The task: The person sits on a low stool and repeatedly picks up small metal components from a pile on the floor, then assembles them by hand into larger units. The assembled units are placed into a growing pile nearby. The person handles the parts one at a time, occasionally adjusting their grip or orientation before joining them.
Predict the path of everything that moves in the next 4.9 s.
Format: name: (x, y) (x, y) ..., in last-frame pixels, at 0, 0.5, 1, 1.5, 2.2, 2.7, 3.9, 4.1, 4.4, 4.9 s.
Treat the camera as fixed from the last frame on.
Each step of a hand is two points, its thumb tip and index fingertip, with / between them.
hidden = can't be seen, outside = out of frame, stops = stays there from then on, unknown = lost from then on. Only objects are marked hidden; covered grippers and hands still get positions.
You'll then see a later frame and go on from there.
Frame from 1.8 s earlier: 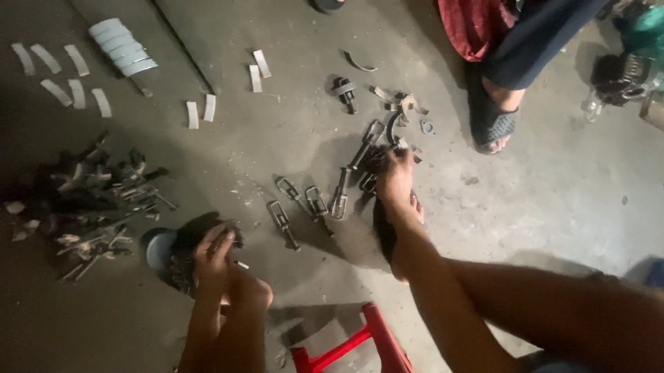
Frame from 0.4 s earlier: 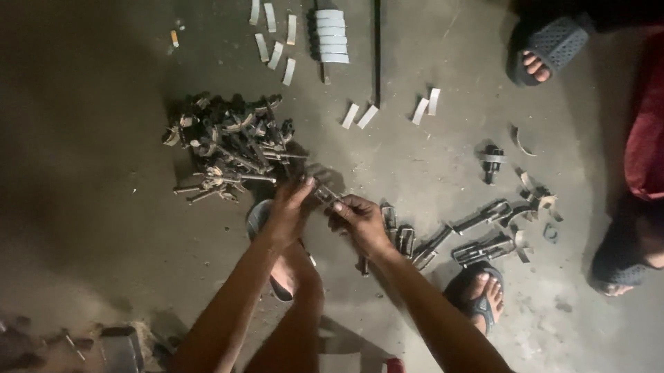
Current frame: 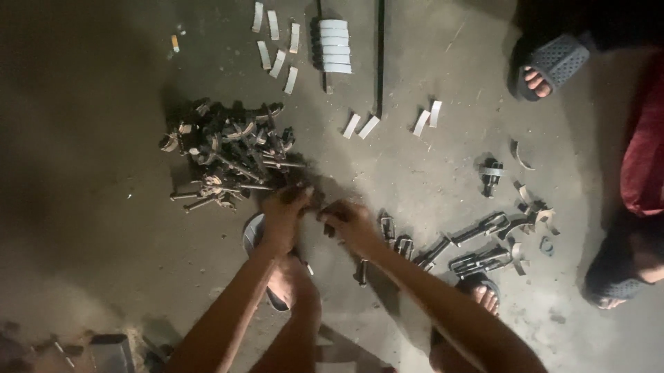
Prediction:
metal bolt clamp with loop frame: (311, 201) (309, 226) (308, 228) (309, 208) (316, 214) (317, 216) (319, 218) (319, 215) (321, 217) (325, 218)
curved gray strip: hidden hidden hidden (398, 152) (334, 219) (332, 221) (333, 223) (329, 221) (328, 227) (331, 231)
curved gray strip with orange underside: (352, 125) (352, 125) (352, 125) (352, 125) (352, 125) (352, 125) (339, 167) (337, 220) (335, 222) (337, 225)
left hand: (313, 188)/(308, 186) (330, 232)/(325, 227) (323, 228)/(322, 225) (302, 212)/(301, 209) (314, 217)/(306, 210) (314, 222)/(307, 212) (315, 220)/(308, 212) (317, 221)/(309, 211) stops
right hand: (324, 216)/(326, 216) (391, 28)/(388, 7) (383, 9)/outside (387, 145)/(381, 157) (348, 225)/(346, 225) (360, 223)/(361, 227) (341, 177)/(350, 185) (349, 232)/(346, 236) (344, 235)/(341, 239) (356, 227)/(355, 237)

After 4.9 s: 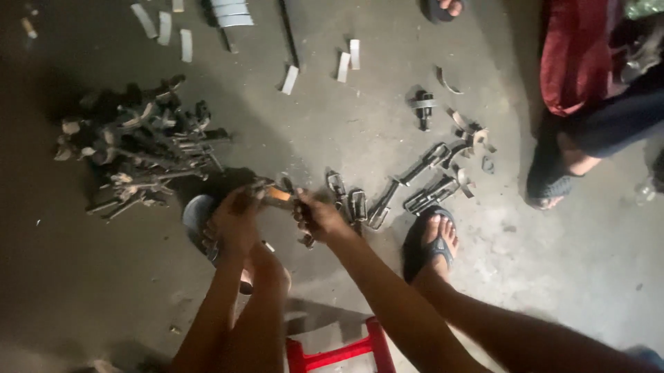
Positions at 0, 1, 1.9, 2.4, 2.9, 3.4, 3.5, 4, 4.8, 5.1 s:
metal bolt clamp with loop frame: (265, 190) (260, 189) (260, 190) (259, 191) (266, 191) (270, 187) (273, 188) (288, 193) (292, 207) (292, 207)
curved gray strip with orange underside: (278, 194) (277, 195) (277, 199) hidden hidden hidden hidden hidden (293, 196) (296, 197)
curved metal backing plate: hidden (472, 155) (304, 204) (276, 198) (277, 193) (287, 194) (285, 191) (280, 188) (287, 200) (287, 201)
left hand: (260, 198)/(250, 190) (256, 197)/(250, 191) (259, 195)/(254, 191) (261, 195)/(256, 193) (266, 196)/(263, 178) (284, 192)/(255, 174) (278, 190)/(261, 176) (288, 200)/(274, 178) (292, 222)/(286, 183) (290, 227)/(290, 185)
right hand: (300, 191)/(301, 201) (456, 159)/(465, 163) (292, 213)/(297, 206) (282, 217)/(289, 211) (271, 201)/(273, 190) (284, 199)/(288, 190) (289, 199)/(294, 190) (297, 205)/(301, 201) (291, 207)/(296, 205) (294, 210)/(298, 204)

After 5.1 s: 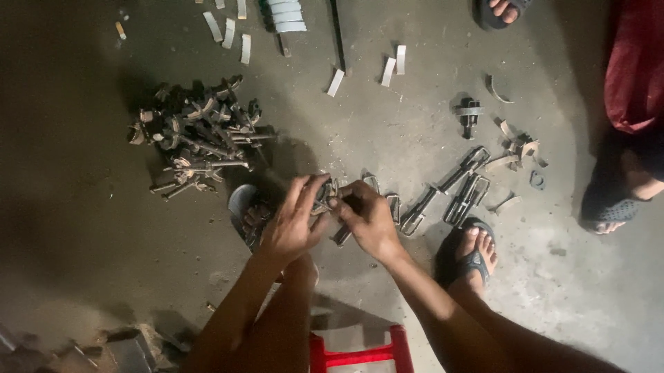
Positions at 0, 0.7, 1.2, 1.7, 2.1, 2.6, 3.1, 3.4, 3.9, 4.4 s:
metal bolt clamp with loop frame: (329, 199) (328, 204) (324, 206) (321, 208) (321, 209) (317, 204) (313, 208) stops
curved gray strip with orange underside: (334, 189) (334, 194) (332, 196) (329, 197) (328, 196) (321, 191) (312, 197) (305, 198) stops
curved metal backing plate: (325, 193) (325, 197) (320, 199) (319, 200) (318, 200) (310, 200) (303, 202) (296, 203) stops
left hand: (326, 218)/(329, 178) (332, 219)/(329, 178) (330, 226)/(327, 182) (326, 226)/(324, 184) (325, 230)/(323, 186) (322, 219)/(314, 179) (314, 218)/(306, 178) (308, 219)/(300, 181) stops
right hand: (331, 201)/(335, 196) (329, 204)/(333, 201) (325, 204)/(329, 202) (323, 208)/(328, 204) (323, 207)/(328, 205) (324, 207)/(326, 203) (325, 224)/(331, 237) (322, 230)/(332, 216) (338, 222)/(335, 225) (339, 219)/(333, 229)

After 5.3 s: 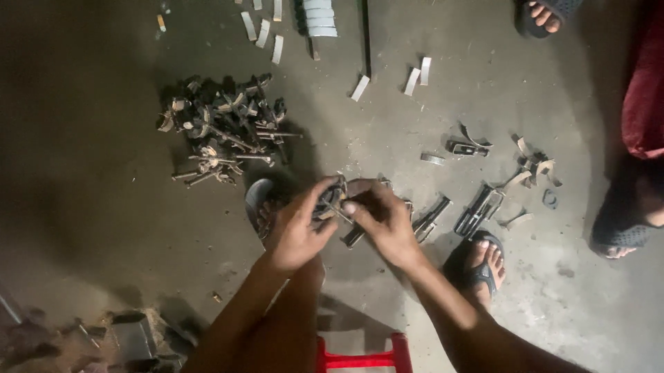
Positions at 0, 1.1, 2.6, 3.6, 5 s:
curved gray strip with orange underside: (340, 194) (338, 193) (322, 195) (330, 197) (333, 199)
curved metal backing plate: (330, 197) (328, 197) (314, 198) (322, 199) (327, 198)
left hand: (337, 215)/(333, 180) (332, 223)/(339, 173) (322, 213)/(312, 179) (330, 217)/(321, 174) (335, 220)/(323, 179)
right hand: (342, 205)/(344, 189) (337, 204)/(339, 198) (356, 217)/(359, 242) (360, 208)/(359, 234) (357, 208)/(359, 234)

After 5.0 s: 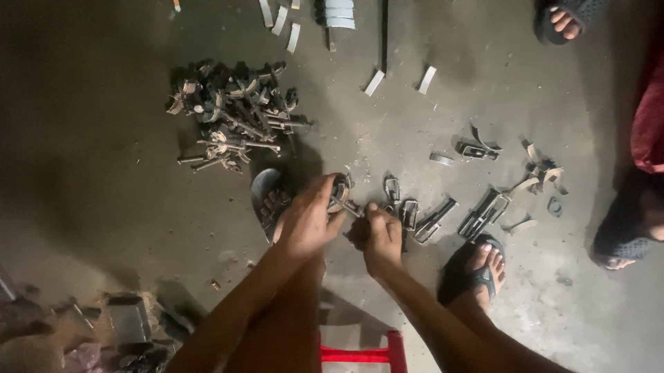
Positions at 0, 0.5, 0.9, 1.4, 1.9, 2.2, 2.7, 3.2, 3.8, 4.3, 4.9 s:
metal bolt clamp with loop frame: (345, 203) (341, 207) (331, 191) (319, 189) (322, 193) (321, 193) (322, 196) (330, 190) (338, 191) (342, 190) (343, 199)
curved gray strip with orange underside: (343, 193) (339, 195) (320, 182) (309, 182) (315, 182) (317, 180) (317, 187) (325, 183) (335, 186) (341, 185) (341, 193)
curved metal backing plate: (337, 192) (333, 191) (313, 184) (303, 183) (308, 184) (310, 183) (311, 190) (319, 185) (329, 186) (336, 183) (335, 189)
metal bolt clamp with loop frame: (358, 230) (358, 230) (358, 230) (370, 213) (376, 204) (357, 201) (352, 202) (355, 197) (350, 217) (346, 227) (359, 227)
left hand: (344, 214)/(334, 172) (335, 211)/(330, 175) (328, 203)/(310, 174) (324, 199)/(293, 174) (324, 198)/(300, 174) (328, 203)/(311, 178) (336, 204)/(325, 189) (340, 195)/(316, 166) (345, 196)/(334, 170) (342, 196)/(341, 167) (356, 190)/(351, 150)
right hand: (368, 204)/(369, 230) (357, 214)/(366, 227) (363, 195)/(356, 203) (358, 228)/(371, 223) (346, 224)/(367, 195) (338, 208)/(353, 193) (340, 198)/(351, 196) (360, 182)/(350, 194) (364, 184)/(355, 203) (354, 190)/(353, 209) (342, 218)/(349, 221)

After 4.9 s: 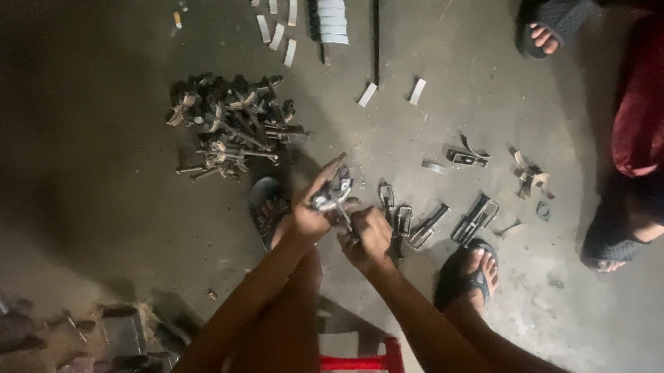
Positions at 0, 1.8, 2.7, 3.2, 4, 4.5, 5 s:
metal bolt clamp with loop frame: (338, 205) (294, 154) stops
metal bolt clamp with loop frame: (387, 199) (387, 199) (350, 164) (317, 187) (317, 174) (321, 171) (325, 177)
curved gray strip: (334, 38) (334, 38) (334, 38) (333, 38) (354, 177) (340, 183) (338, 187)
left hand: (351, 195)/(346, 157) (314, 252)/(296, 244) (317, 196)/(323, 190) (322, 191)/(329, 183) (307, 177)/(306, 174) (316, 181)/(316, 176) (317, 183)/(314, 180)
right hand: (338, 221)/(345, 224) (360, 239)/(364, 232) (357, 170)/(359, 171) (326, 60)/(319, 46) (369, 173)/(370, 173) (358, 180)/(356, 187) (364, 177)/(367, 187)

